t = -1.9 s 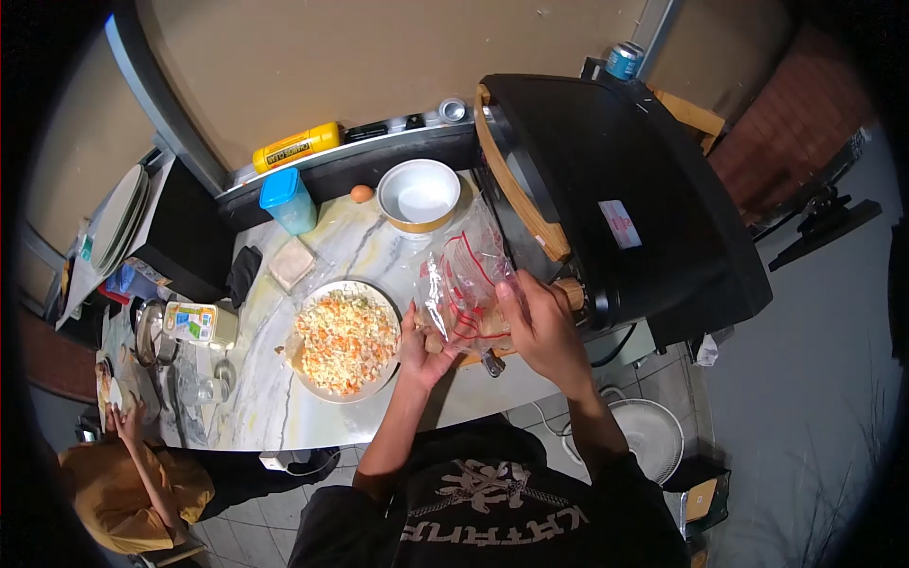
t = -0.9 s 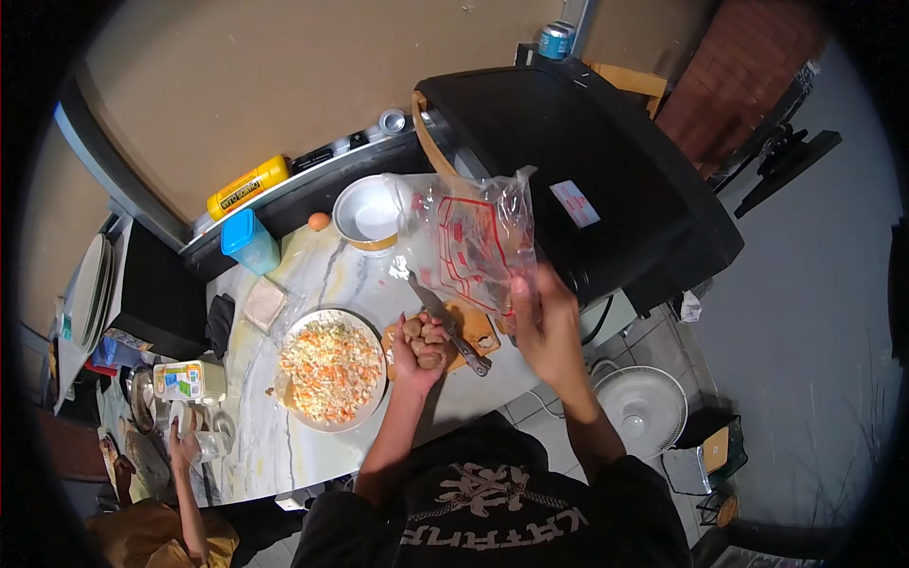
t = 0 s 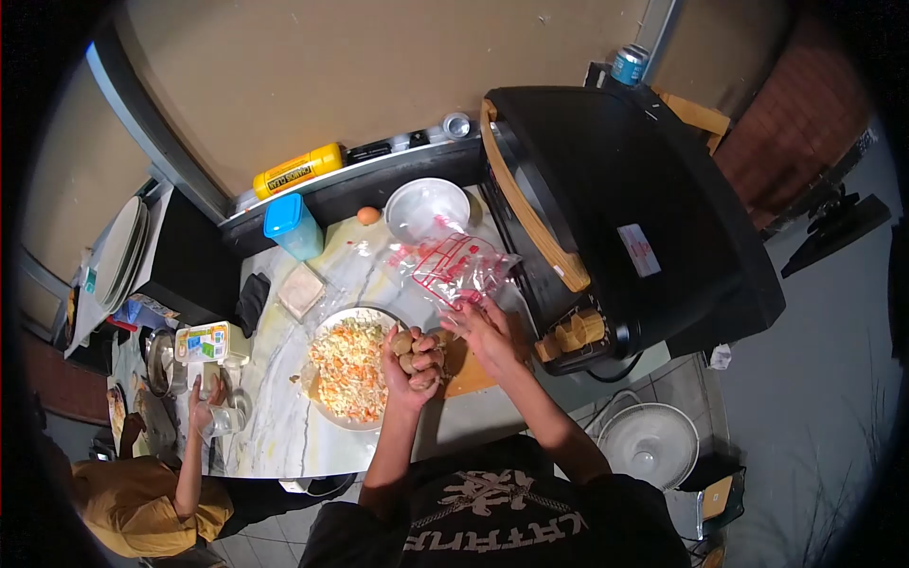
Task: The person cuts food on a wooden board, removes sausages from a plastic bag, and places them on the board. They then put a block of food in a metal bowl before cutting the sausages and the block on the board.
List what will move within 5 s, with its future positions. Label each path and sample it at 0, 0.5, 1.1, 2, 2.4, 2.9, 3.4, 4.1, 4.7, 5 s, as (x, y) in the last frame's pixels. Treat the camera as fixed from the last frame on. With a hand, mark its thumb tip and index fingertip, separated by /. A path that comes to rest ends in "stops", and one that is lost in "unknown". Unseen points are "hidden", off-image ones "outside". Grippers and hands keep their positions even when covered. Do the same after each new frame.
clear plastic bag with red print: (454, 266) (422, 183) stops
bunch of round brown sausage balls: (416, 358) (413, 362) (456, 348) (487, 363) (449, 362) (449, 368) (485, 345) (495, 357) (495, 364) (495, 368)
large kitchen knife: (496, 365) (496, 365) (496, 365) (496, 365) (496, 339) (490, 333) (511, 339) stops
left hand: (392, 328)/(411, 336) (386, 336)/(405, 339) (425, 322)/(449, 318) (446, 344)/(477, 340) (415, 339)/(439, 343) (455, 355)/(451, 363) (503, 335)/(486, 329) (507, 361)/(496, 344) (497, 379)/(496, 345) (491, 385)/(497, 335)
right hand: (468, 306)/(462, 295) (431, 296)/(429, 300) (477, 382)/(483, 341) (484, 391)/(501, 348) (509, 390)/(519, 366) (494, 371)/(504, 361) (516, 390)/(528, 378) (520, 377)/(527, 366) (511, 390)/(526, 366) (513, 383)/(520, 361)

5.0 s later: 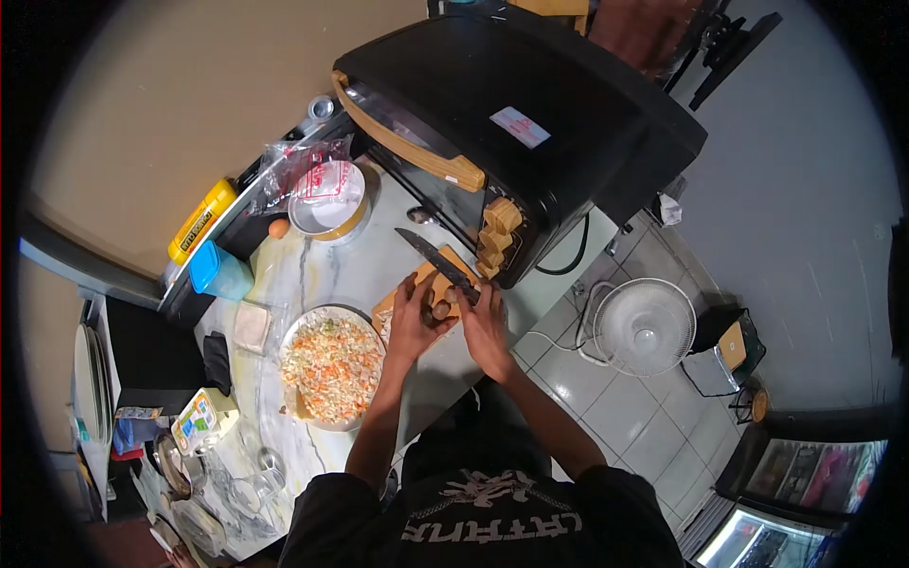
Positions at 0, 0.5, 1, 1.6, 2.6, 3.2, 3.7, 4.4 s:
left hand: (452, 322)/(433, 273) (437, 328)/(422, 282) (509, 323)/(498, 302) (742, 459)/(731, 474) (789, 481)/(782, 479) (815, 474)/(810, 473) (828, 472)/(814, 488) (782, 514)/(777, 512)
right hand: (471, 311)/(466, 287) (458, 305)/(452, 290) (521, 349)/(516, 335) (730, 471)/(737, 464) (785, 489)/(779, 482) (815, 480)/(810, 476) (825, 478)/(814, 487) (789, 507)/(780, 514)

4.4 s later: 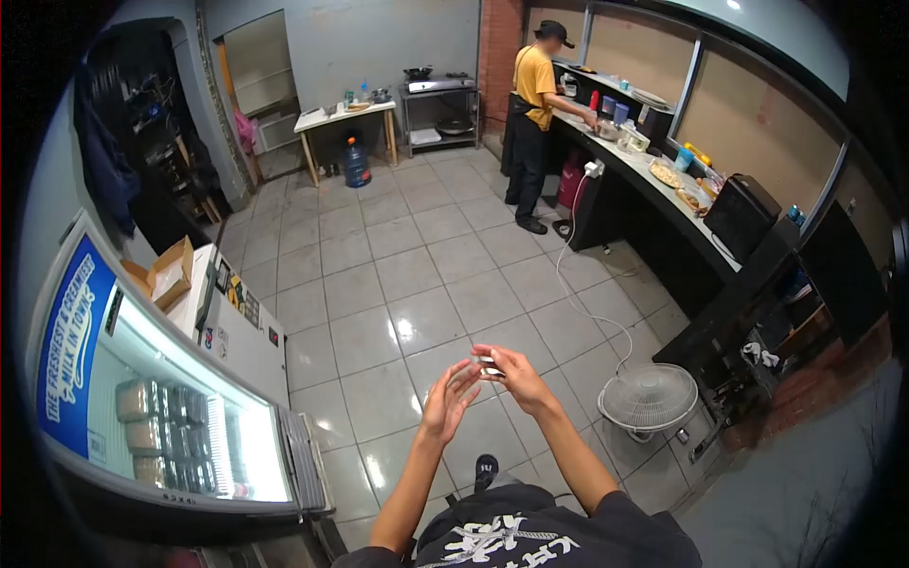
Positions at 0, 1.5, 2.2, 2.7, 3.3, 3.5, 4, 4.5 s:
stainless steel mixing bowl: (604, 128) (604, 128) (604, 128) (604, 128) (600, 137) (597, 133) (643, 127) (692, 173)
white block of tempeh: hidden hidden hidden (599, 134) (599, 134) (598, 132) (647, 120) (691, 163)
white block of tempeh: hidden hidden hidden (606, 135) (606, 135) (606, 132) (657, 129) (700, 175)
left hand: (446, 371)/(468, 361) (652, 285)/(653, 295) (659, 203)/(661, 210) (619, 146)/(622, 150) (598, 133)/(591, 133) (595, 130)/(591, 129) (637, 118)/(633, 118) (678, 156)/(681, 155)
right hand: (494, 352)/(477, 348) (668, 296)/(661, 295) (674, 209)/(668, 210) (676, 179)/(671, 179) (674, 170)/(670, 170) (677, 173)/(673, 173) (687, 168)/(683, 169) (694, 175)/(701, 182)

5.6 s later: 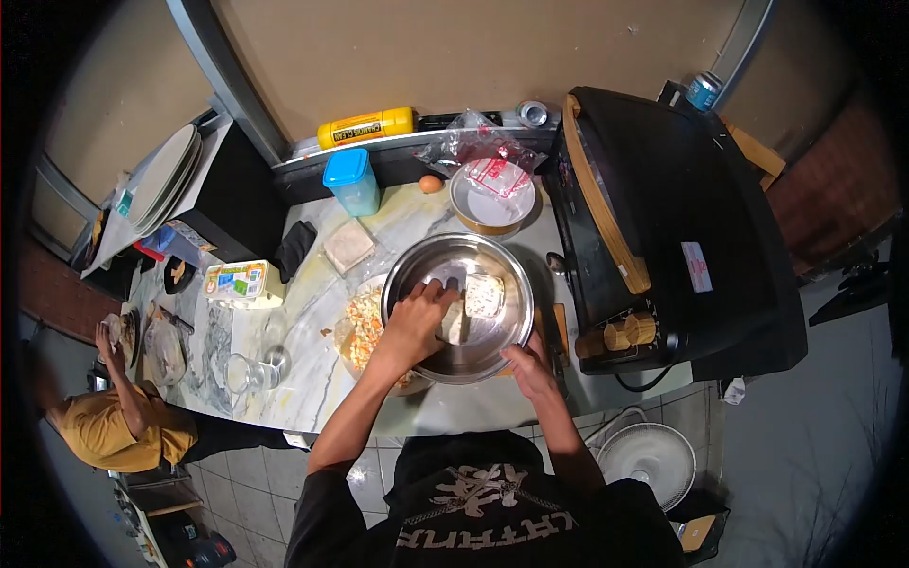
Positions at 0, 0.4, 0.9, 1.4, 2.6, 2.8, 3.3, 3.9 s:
stainless steel mixing bowl: (457, 308) (443, 300) (396, 290) (351, 277) (193, 297) (164, 323) (190, 360) (216, 359)
white block of tempeh: (445, 311) (418, 315) (288, 325) (231, 335) (167, 398) (159, 407) (190, 421) (217, 418)
white block of tempeh: (484, 295) (467, 290) (421, 283) (375, 267) (212, 272) (175, 302) (196, 348) (221, 348)
left hand: (437, 339)/(453, 292) (419, 343)/(410, 285) (253, 318)/(299, 284) (250, 321)/(225, 317) (166, 362)/(171, 352) (149, 385)/(152, 377) (178, 392)/(189, 424) (210, 390)/(220, 423)
right hand: (503, 350)/(501, 320) (488, 338)/(488, 313) (437, 323)/(433, 310) (394, 304)/(391, 280) (394, 290)/(378, 269) (436, 286)/(420, 270) (495, 288)/(484, 277) (514, 315)/(504, 309)

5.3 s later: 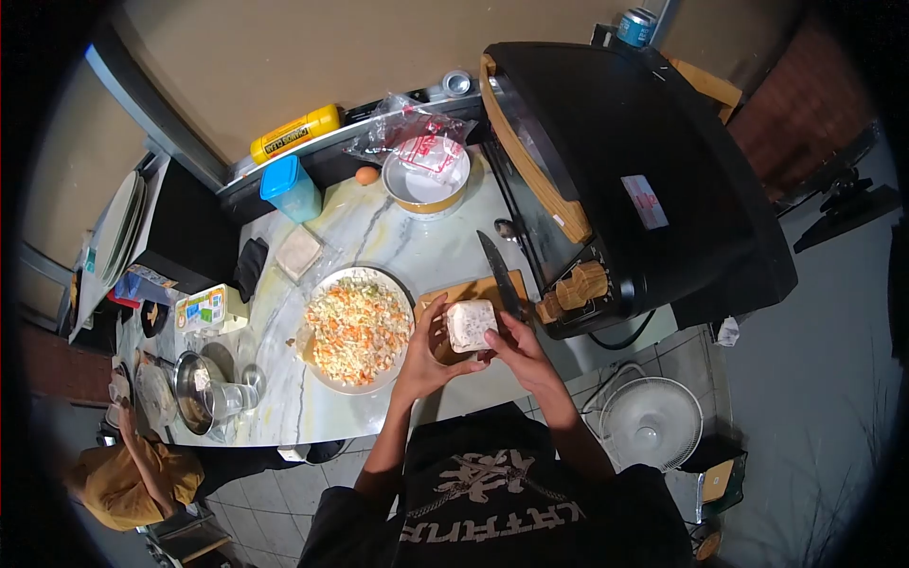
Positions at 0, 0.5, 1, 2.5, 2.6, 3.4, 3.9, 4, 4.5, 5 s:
white block of tempeh: (472, 325) (439, 329) stops
left hand: (484, 364)/(447, 294) (445, 339)/(423, 311) (445, 336)/(423, 314) (455, 362)/(423, 333) (456, 364)/(422, 335) (458, 379)/(425, 342) (454, 449)/(429, 421) (460, 468)/(438, 441) (525, 534)/(520, 525) outside
right hand: (486, 336)/(483, 316) (496, 343)/(500, 320) (521, 334)/(524, 322) (513, 347)/(524, 336) (512, 347)/(523, 335) (510, 349)/(527, 330) (511, 403)/(525, 383) (505, 431)/(514, 415) (522, 524)/(521, 520) outside

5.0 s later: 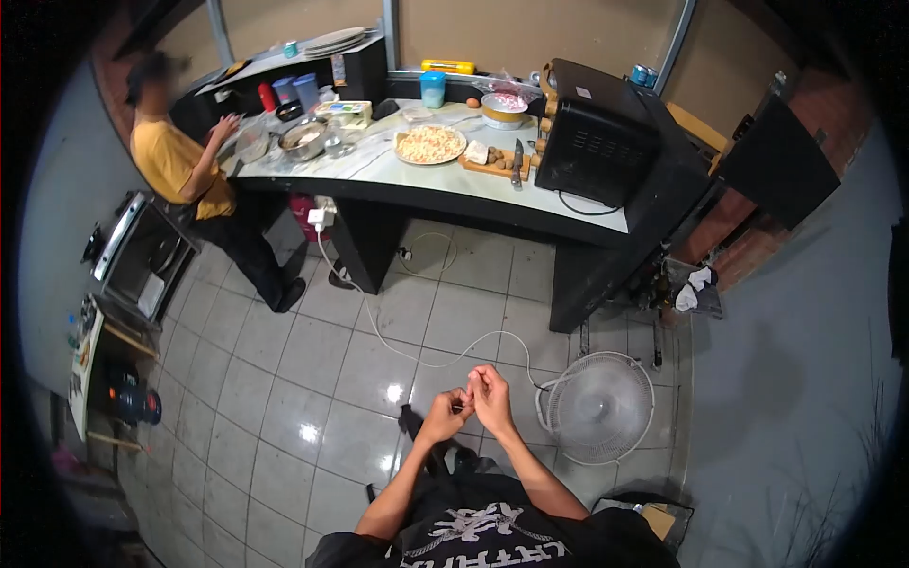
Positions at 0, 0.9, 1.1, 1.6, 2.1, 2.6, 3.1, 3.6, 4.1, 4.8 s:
left hand: (474, 406)/(470, 406) outside outside outside outside outside (176, 563)/(180, 563) (118, 487)/(121, 487) (88, 398)/(92, 402) (80, 345)/(84, 344)
right hand: (472, 373)/(470, 378) outside outside outside outside outside (164, 543)/(171, 548) (109, 472)/(114, 476) (93, 375)/(95, 382) (81, 328)/(82, 330)

